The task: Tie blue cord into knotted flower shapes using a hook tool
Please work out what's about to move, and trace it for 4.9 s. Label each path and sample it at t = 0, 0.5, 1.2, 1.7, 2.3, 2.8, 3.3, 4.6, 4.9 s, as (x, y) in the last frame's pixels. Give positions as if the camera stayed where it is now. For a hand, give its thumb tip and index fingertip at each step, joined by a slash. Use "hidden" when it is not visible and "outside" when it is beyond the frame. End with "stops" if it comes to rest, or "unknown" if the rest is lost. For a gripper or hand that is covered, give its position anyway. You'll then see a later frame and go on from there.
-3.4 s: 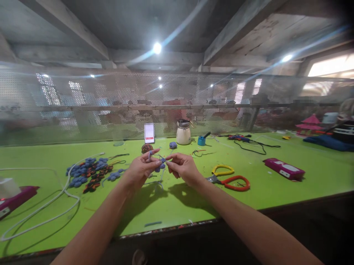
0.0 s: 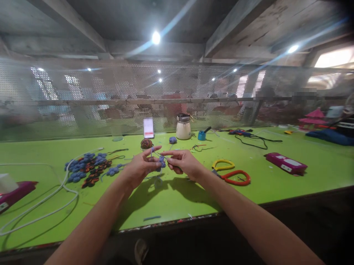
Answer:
thin dark-handled crochet hook: (171, 163) (170, 162) (173, 163) (171, 157) (171, 156) (171, 159) (171, 160) (171, 162) (172, 163)
left hand: (163, 164)/(161, 147) (163, 164)/(162, 150) (165, 161)/(168, 150) (163, 160)/(155, 144) (161, 159)/(155, 140) (161, 160)/(156, 142) (160, 162)/(158, 145) (161, 162)/(159, 147) (163, 162)/(161, 147)
right hand: (165, 160)/(159, 154) (166, 160)/(160, 154) (166, 158)/(163, 153) (168, 155)/(163, 148) (170, 159)/(162, 154) (171, 161)/(162, 158) (173, 162)/(163, 161) (175, 163)/(163, 163) (175, 165)/(163, 163)

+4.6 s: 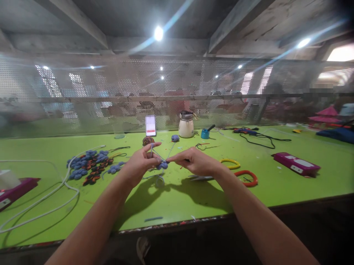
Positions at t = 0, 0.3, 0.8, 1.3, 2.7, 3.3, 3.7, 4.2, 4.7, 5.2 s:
blue crocheted cord flower: (163, 166) (163, 166) (165, 164) (164, 155) (158, 161) (162, 155) stops
thin dark-handled crochet hook: (174, 160) (174, 162) (173, 161) (173, 160) (170, 159) (173, 152) stops
left hand: (164, 161)/(161, 145) (165, 161)/(163, 145) (166, 163)/(168, 147) (165, 154)/(154, 136) (159, 157)/(157, 141) (163, 157)/(162, 141) (164, 157)/(161, 138) (163, 157)/(161, 139) stops
right hand: (178, 162)/(166, 161) (178, 164)/(165, 162) (178, 164)/(166, 162) (167, 156)/(163, 153) (173, 162)/(160, 157) (173, 156)/(164, 150) (172, 157)/(163, 150) stops

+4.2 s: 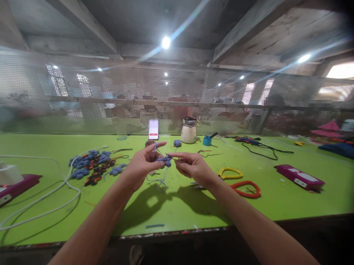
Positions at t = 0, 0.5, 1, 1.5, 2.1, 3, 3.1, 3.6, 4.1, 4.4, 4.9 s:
left hand: (168, 162)/(166, 144) (168, 162)/(166, 144) (168, 161)/(167, 145) (167, 162)/(166, 147) (166, 160)/(165, 150) (171, 162)/(163, 142) (172, 163)/(157, 138) (170, 162)/(151, 136) (170, 163)/(155, 138) (170, 162)/(156, 140) (168, 160)/(155, 141)

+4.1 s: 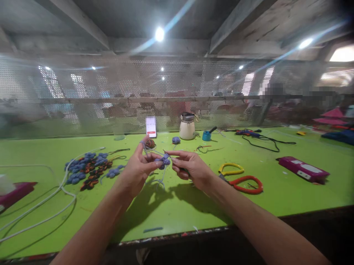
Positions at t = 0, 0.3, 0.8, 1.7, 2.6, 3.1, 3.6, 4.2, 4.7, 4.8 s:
blue crocheted cord flower: (165, 161) (165, 161) (164, 161) (163, 163) (163, 165) (163, 164) (163, 164) (163, 164) (162, 166) (162, 168)
thin dark-handled crochet hook: (177, 163) (177, 163) (174, 160) (174, 162) (173, 163) (174, 163) (174, 163) (174, 163) (172, 165) (170, 166)
right hand: (171, 161)/(164, 154) (172, 160)/(165, 153) (171, 159)/(166, 154) (170, 160)/(164, 156) (169, 161)/(163, 156) (169, 160)/(164, 156) (169, 160)/(165, 156) (169, 161)/(164, 157) (169, 164)/(162, 159) (168, 168)/(160, 162)

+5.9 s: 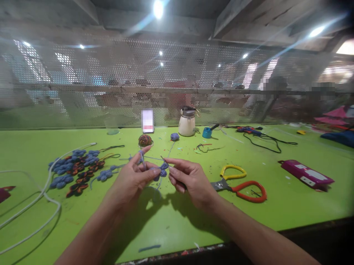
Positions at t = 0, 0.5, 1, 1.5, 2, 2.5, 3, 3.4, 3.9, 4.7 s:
blue crocheted cord flower: (162, 171) (159, 172) (157, 174) (158, 176) stops
thin dark-handled crochet hook: (172, 169) (172, 168) (173, 172) (175, 174) (170, 178) (168, 175) (168, 174) (168, 173) (168, 175) (168, 176)
left hand: (162, 170)/(149, 148) (159, 167)/(151, 148) (158, 167)/(151, 148) (160, 171)/(157, 151) (161, 175)/(168, 161) (161, 172)/(157, 153) (160, 172)/(155, 152) (160, 171)/(155, 152) (161, 173)/(158, 154) (162, 174)/(159, 155)
right hand: (168, 169)/(163, 160) (170, 172)/(161, 163) (174, 176)/(161, 171) (179, 177)/(162, 174) (184, 184)/(165, 179) (183, 180)/(162, 174) (182, 179)/(162, 173) (181, 178)/(161, 172) (183, 180)/(161, 175) (183, 181)/(163, 175)

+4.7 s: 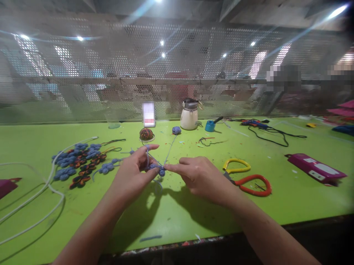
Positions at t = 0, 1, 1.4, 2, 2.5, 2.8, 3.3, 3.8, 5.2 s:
blue crocheted cord flower: (159, 171) (161, 163) (163, 165) (154, 165) (159, 166) (159, 165) (159, 169) (162, 161) (161, 167)
thin dark-handled crochet hook: (169, 169) (171, 164) (171, 164) (169, 164) (172, 160) (171, 161) (170, 166) (175, 166) (174, 163)
left hand: (162, 167)/(159, 148) (161, 165)/(166, 147) (161, 161)/(150, 139) (155, 158)/(150, 138) (160, 163)/(163, 150) (160, 160)/(161, 148) (162, 166)/(165, 149) (164, 163)/(168, 166) (162, 166)/(145, 132)
right hand: (184, 175)/(164, 168) (169, 166)/(163, 164) (168, 164)/(163, 162) (177, 170)/(159, 163) (172, 166)/(162, 157) (170, 166)/(161, 157) (168, 167)/(161, 158) (170, 163)/(164, 157) (174, 166)/(165, 159)

